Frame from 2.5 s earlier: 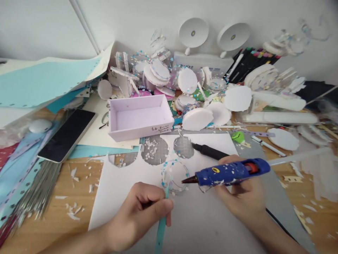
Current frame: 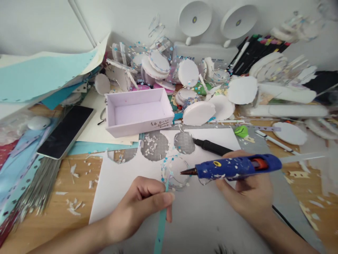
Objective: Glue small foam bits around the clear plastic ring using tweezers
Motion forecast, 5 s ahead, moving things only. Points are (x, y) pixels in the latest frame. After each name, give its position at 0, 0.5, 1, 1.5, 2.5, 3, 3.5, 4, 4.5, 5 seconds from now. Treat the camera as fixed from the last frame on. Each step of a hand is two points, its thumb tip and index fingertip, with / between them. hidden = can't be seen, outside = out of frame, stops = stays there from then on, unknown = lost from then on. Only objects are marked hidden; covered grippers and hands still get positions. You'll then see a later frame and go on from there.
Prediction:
blue hot glue gun: (238, 168) (274, 174) (305, 179) stops
teal tweezers: (163, 217) outside outside outside (228, 206) (222, 208) (218, 212) (219, 199) (214, 204) (216, 206)
clear plastic ring with foam decorations: (176, 174) (176, 174) (176, 174) (176, 174) (175, 191) stops
small white foam bit: hidden hidden hidden hidden (178, 190) (173, 193) (171, 194) hidden hidden hidden
left hand: (174, 196)/(171, 227) (167, 202)/(164, 234) (165, 214)/(165, 247) (215, 230)/outside (184, 203)/(189, 173) (184, 202)/(188, 174) (184, 203)/(189, 175) stops

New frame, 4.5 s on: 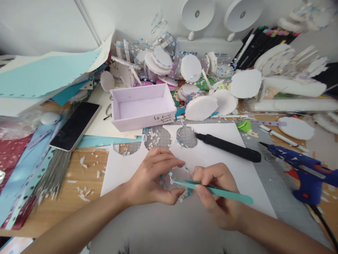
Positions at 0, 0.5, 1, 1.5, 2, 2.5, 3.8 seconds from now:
teal tweezers: (214, 190) (215, 192) (215, 193) (234, 176) (234, 156) (228, 149) (218, 154)
clear plastic ring with foam decorations: (175, 183) (176, 182) (176, 183) (179, 180) (181, 189) (180, 186) (180, 206)
left hand: (184, 193)/(190, 166) (184, 193)/(189, 166) (185, 193)/(189, 166) (188, 198)/(188, 164) (187, 207)/(192, 173) (185, 224)/(190, 159) (183, 241)/(196, 189)
right hand: (198, 186)/(204, 187) (201, 185)/(206, 187) (202, 188)/(206, 189) (219, 172)/(225, 176) (220, 150)/(221, 150) (212, 147)/(215, 144) (206, 153)/(206, 150)

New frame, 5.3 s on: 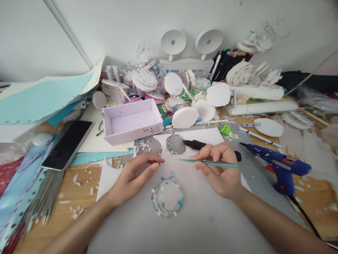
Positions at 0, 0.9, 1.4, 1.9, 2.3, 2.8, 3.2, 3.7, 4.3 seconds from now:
teal tweezers: (209, 163) (203, 165) (204, 167) (213, 161) (223, 157) (224, 156) (220, 157) (218, 159) (219, 160)
clear plastic ring with foam decorations: (167, 197) (167, 197) (167, 197) (167, 197) (167, 197) (167, 197) (167, 197) (165, 192) (166, 177)
small white foam bit: hidden (173, 165) (174, 165) (180, 157) (186, 151) (188, 151) (185, 153) (183, 156) hidden
left hand: (158, 166)/(164, 163) (171, 166)/(174, 168) (171, 166)/(174, 169) (167, 161)/(170, 164) (167, 161)/(170, 162) (166, 161)/(170, 161) (165, 160)/(169, 159) (176, 213)/(177, 180) (167, 185)/(167, 158)
right hand: (198, 163)/(215, 164) (193, 165)/(206, 164) (194, 166)/(208, 167) (201, 160)/(220, 162) (211, 154)/(230, 157) (212, 153)/(232, 156) (209, 155)/(228, 158) (208, 157)/(226, 160) (207, 159)/(227, 163)

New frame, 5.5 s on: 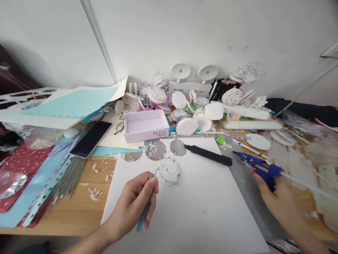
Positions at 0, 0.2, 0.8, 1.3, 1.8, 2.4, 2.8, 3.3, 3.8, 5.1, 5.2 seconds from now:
blue hot glue gun: (262, 169) (292, 165) (203, 160) (203, 160) (204, 162) (230, 150) (259, 165) stops
teal tweezers: (147, 202) (146, 193) (154, 186) (155, 187) (155, 187) (153, 189) (145, 202) (154, 199) (155, 193) (199, 165) (199, 165)
left hand: (156, 177)/(156, 195) (156, 168)/(155, 185) (168, 171)/(165, 190) (169, 173)/(166, 193) (168, 172)/(165, 192) (167, 171)/(163, 188) (157, 175)/(155, 194) (164, 169)/(166, 188) (161, 163)/(168, 179) (174, 179)/(174, 158) (174, 178)/(174, 158)
right hand: (256, 173)/(263, 174) (278, 169)/(281, 170) (197, 171)/(198, 167) (197, 173)/(198, 170) (198, 173)/(198, 171) (220, 157)/(227, 156) (252, 173)/(262, 174) unknown

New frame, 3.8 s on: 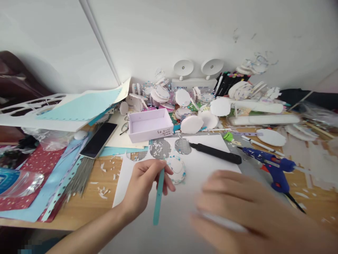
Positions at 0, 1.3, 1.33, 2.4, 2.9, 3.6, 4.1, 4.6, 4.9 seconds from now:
teal tweezers: (160, 192) (205, 163) (205, 163) (199, 170) (200, 171) (208, 173) (205, 173) (208, 171) (208, 168)
clear plastic ring with foam decorations: (175, 170) (173, 173) (172, 172) (173, 172) (173, 172) (175, 183) stops
small white foam bit: hidden (178, 165) (179, 165) (173, 169) (174, 174) (174, 178) stops
left hand: (165, 162)/(172, 178) (180, 178)/(179, 157) (179, 176)/(179, 156) (177, 179)/(179, 154) (178, 179)/(179, 154) (177, 191)/(181, 161) stops

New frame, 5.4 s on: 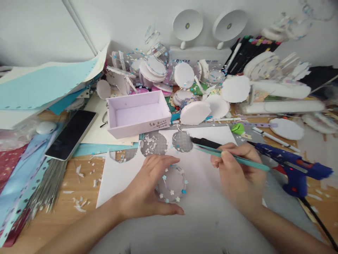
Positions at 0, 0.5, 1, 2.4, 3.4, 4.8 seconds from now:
teal tweezers: (232, 157) (225, 167) (208, 204) (212, 213) (230, 169) (217, 194)
left hand: (184, 216)/(182, 161) (178, 214)/(182, 167) (182, 211)/(181, 172) (180, 207)/(181, 177) (182, 223)/(181, 173) (168, 179)/(173, 173)
right hand: (223, 155)/(228, 157) (221, 157)/(219, 172) (188, 191)/(181, 193) (195, 194)/(183, 196) (229, 155)/(210, 165) (202, 189)/(214, 195)

